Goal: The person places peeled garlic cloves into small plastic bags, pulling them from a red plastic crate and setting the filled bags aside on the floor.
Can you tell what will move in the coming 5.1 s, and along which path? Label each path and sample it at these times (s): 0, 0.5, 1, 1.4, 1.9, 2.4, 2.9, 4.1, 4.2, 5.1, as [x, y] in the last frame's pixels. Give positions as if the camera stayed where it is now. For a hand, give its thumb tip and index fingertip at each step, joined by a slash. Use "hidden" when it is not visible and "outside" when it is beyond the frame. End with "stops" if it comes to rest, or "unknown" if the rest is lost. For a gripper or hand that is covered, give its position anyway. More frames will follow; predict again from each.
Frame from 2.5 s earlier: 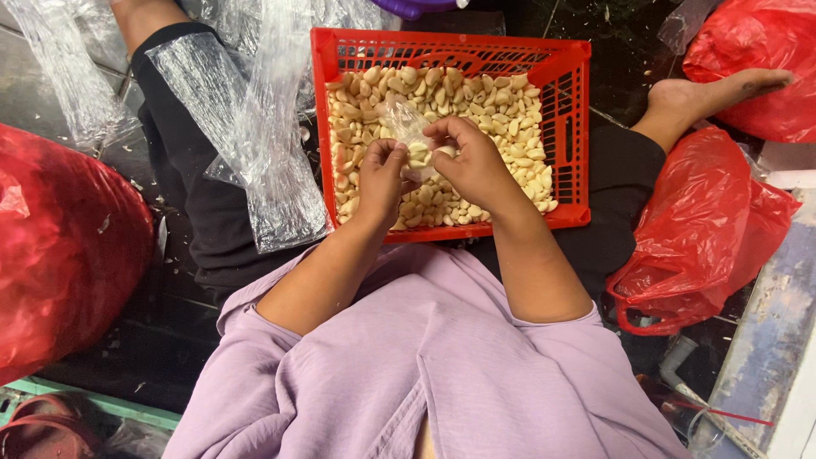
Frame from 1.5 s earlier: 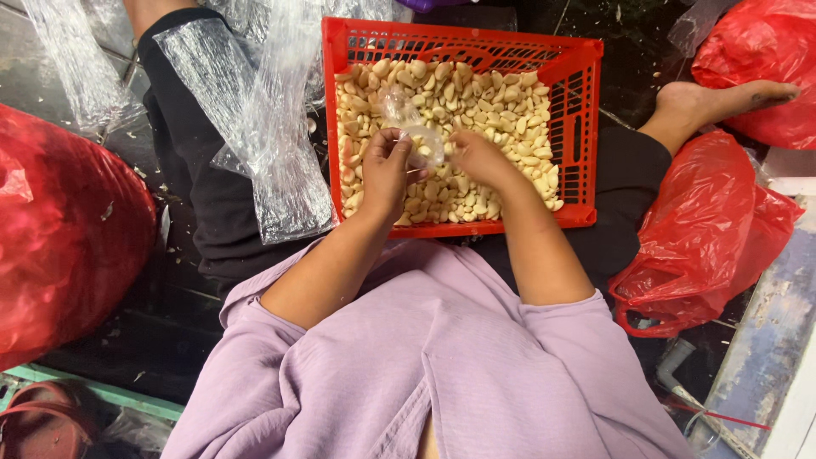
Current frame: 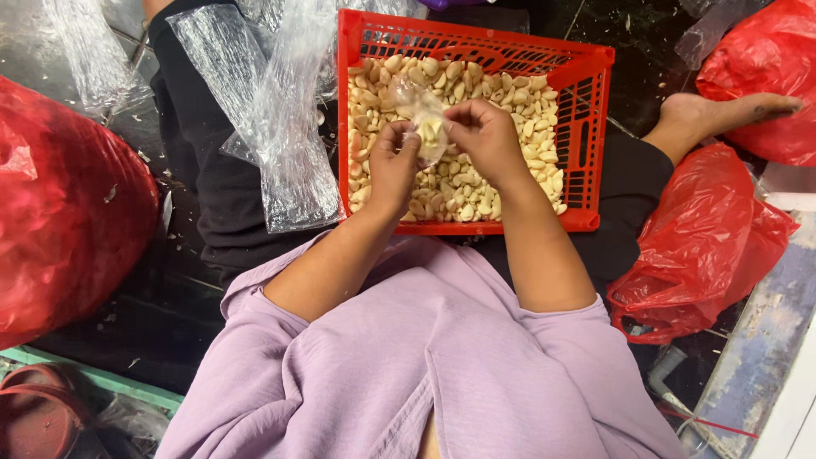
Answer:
small clear plastic bag: [423, 122] [425, 123] [426, 123] [422, 126] [428, 125] [428, 130] [450, 116] [468, 165] [467, 171] [454, 207]
left hand: [415, 139]/[413, 127] [419, 136]/[418, 126] [423, 134]/[421, 125] [418, 130]/[417, 122] [416, 130]/[419, 123] [419, 132]/[421, 123] [436, 140]/[407, 102] [450, 179]/[452, 166] [445, 174]/[448, 162] [457, 210]/[465, 202]
right hand: [446, 130]/[447, 120] [419, 209]/[428, 168] [457, 157]/[453, 138] [469, 133]/[453, 123] [439, 212]/[431, 199] [452, 144]/[435, 120] [481, 115]/[481, 109] [523, 168]/[521, 165] [520, 191]/[514, 194] [468, 175]/[465, 171]

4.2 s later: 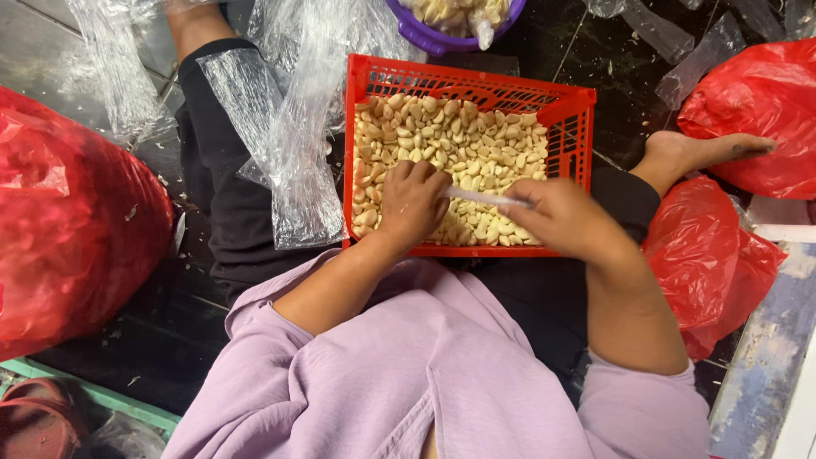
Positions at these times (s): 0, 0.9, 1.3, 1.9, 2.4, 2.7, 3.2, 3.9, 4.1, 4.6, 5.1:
small clear plastic bag: [462, 195] [450, 228] [434, 194] [443, 158] [447, 182] [440, 174] [444, 181] outside outside outside hidden
small clear plastic bag: hidden hidden hidden hidden hidden hidden hidden hidden hidden [300, 128] [477, 139]
left hand: [443, 200]/[446, 189] [454, 232]/[461, 225] [425, 179]/[442, 171] [428, 171]/[436, 169] [447, 194]/[446, 193] [436, 180]/[441, 184] [433, 172]/[453, 164] [439, 180]/[418, 137] [450, 191]/[436, 158] [447, 181]/[440, 156] [340, 137]/[391, 127]
right hand: [511, 214]/[506, 217] [464, 201]/[461, 197] [439, 182]/[443, 184] [426, 191]/[429, 189] [456, 178]/[457, 172] [451, 181]/[451, 177] [431, 182]/[440, 189] outside [471, 3]/[465, 6] [287, 194]/[290, 187] [587, 130]/[570, 120]

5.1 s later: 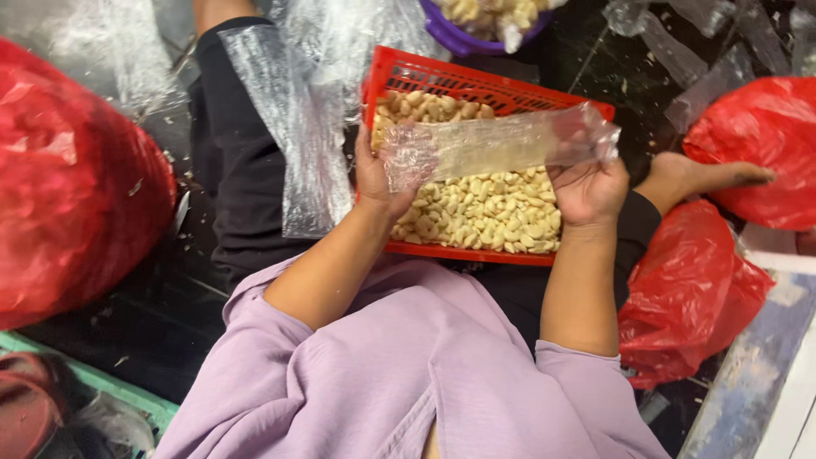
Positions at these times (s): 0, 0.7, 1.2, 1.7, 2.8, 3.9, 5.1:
small clear plastic bag: [497, 143] [480, 151] [481, 148] [461, 176] [418, 101] [436, 119] [459, 135]
left hand: [359, 129]/[410, 123] [455, 167]/[450, 168] [446, 170]/[451, 168] [439, 166]/[439, 181] [415, 171]/[410, 156] [443, 175]/[434, 169] [454, 181]/[453, 173]
right hand: [608, 144]/[593, 132] [416, 217]/[438, 188] [470, 184]/[469, 171] [482, 181]/[475, 186] [405, 150]/[412, 116] [464, 206]/[460, 192] [447, 202]/[454, 170]

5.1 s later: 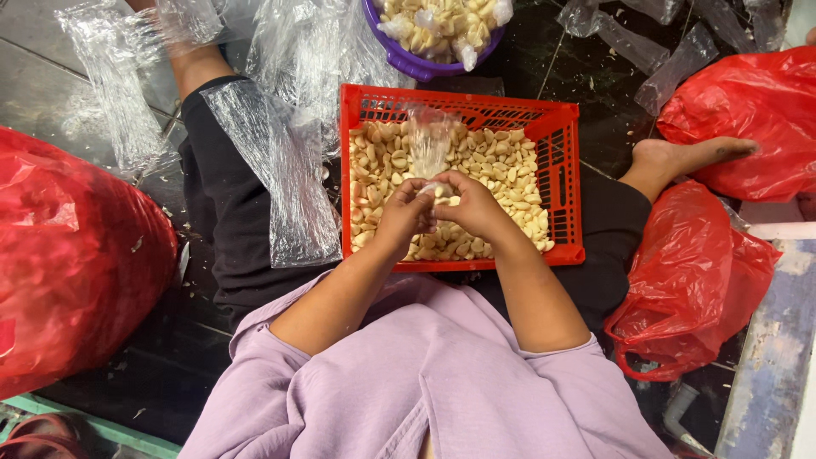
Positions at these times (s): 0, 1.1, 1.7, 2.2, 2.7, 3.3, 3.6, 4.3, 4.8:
small clear plastic bag: [431, 153] [444, 166] [411, 177] [398, 172] [411, 176] [416, 176] [420, 187] [424, 176] [415, 171]
handful of peeled garlic cloves: hidden hidden hidden hidden [442, 221] [434, 169] [421, 183] hidden hidden
left hand: [433, 196]/[432, 189] [431, 190]/[425, 185] [382, 172]/[376, 167] [368, 168]/[365, 160] [410, 179]/[389, 159] [420, 176]/[409, 164] [405, 172]/[399, 164] [425, 184]/[403, 161] [406, 178]/[391, 162]
right hand: [428, 216]/[432, 186] [428, 204]/[436, 187] [419, 245]/[437, 193] [421, 264]/[426, 215] [439, 250]/[431, 225] [420, 198]/[429, 160] [433, 183]/[418, 160] [425, 184]/[433, 163] [413, 253]/[436, 222]

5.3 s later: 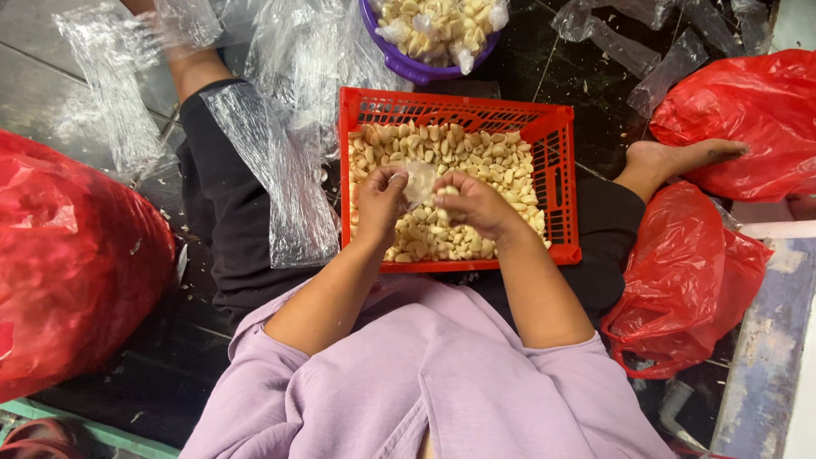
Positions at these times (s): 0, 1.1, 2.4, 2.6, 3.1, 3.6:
small clear plastic bag: [418, 184] [406, 182] [416, 175] [420, 176] [418, 173] [435, 172]
left hand: [407, 177]/[406, 174] [396, 171]/[398, 165] [403, 175]/[404, 169] [407, 176]/[407, 170] [400, 172]/[401, 166] [440, 206]/[411, 166]
right hand: [434, 205]/[432, 193] [418, 184]/[410, 164] [439, 239]/[434, 224] [447, 188]/[445, 172] [442, 181]/[444, 156] [465, 175]/[452, 162]

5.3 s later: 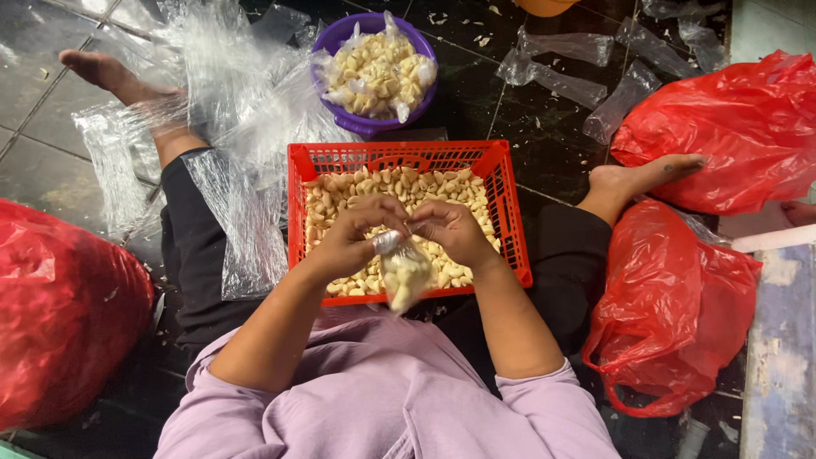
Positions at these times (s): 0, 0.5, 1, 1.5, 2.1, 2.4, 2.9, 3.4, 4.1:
small clear plastic bag: [402, 268] [388, 209] [382, 215] [383, 239] [374, 224] [378, 194] [339, 86] hidden hidden
small clear plastic bag: hidden hidden [271, 120] [271, 120] [271, 120] [271, 120] [271, 120] [277, 126] [333, 196]
left hand: [402, 242]/[408, 239] [373, 223]/[377, 213] [378, 233]/[379, 223] [395, 234]/[399, 239] [367, 220]/[375, 206] [378, 216]/[379, 200] [365, 223]/[351, 197] [329, 206]/[305, 190] [381, 230]/[385, 228]
right hand: [408, 231]/[404, 226] [372, 242]/[369, 232] [374, 244]/[372, 233] [395, 230]/[395, 219] [368, 227]/[381, 229] [384, 163]/[398, 169] [338, 91]/[334, 82] [301, 109]/[302, 109] [394, 239]/[398, 231]

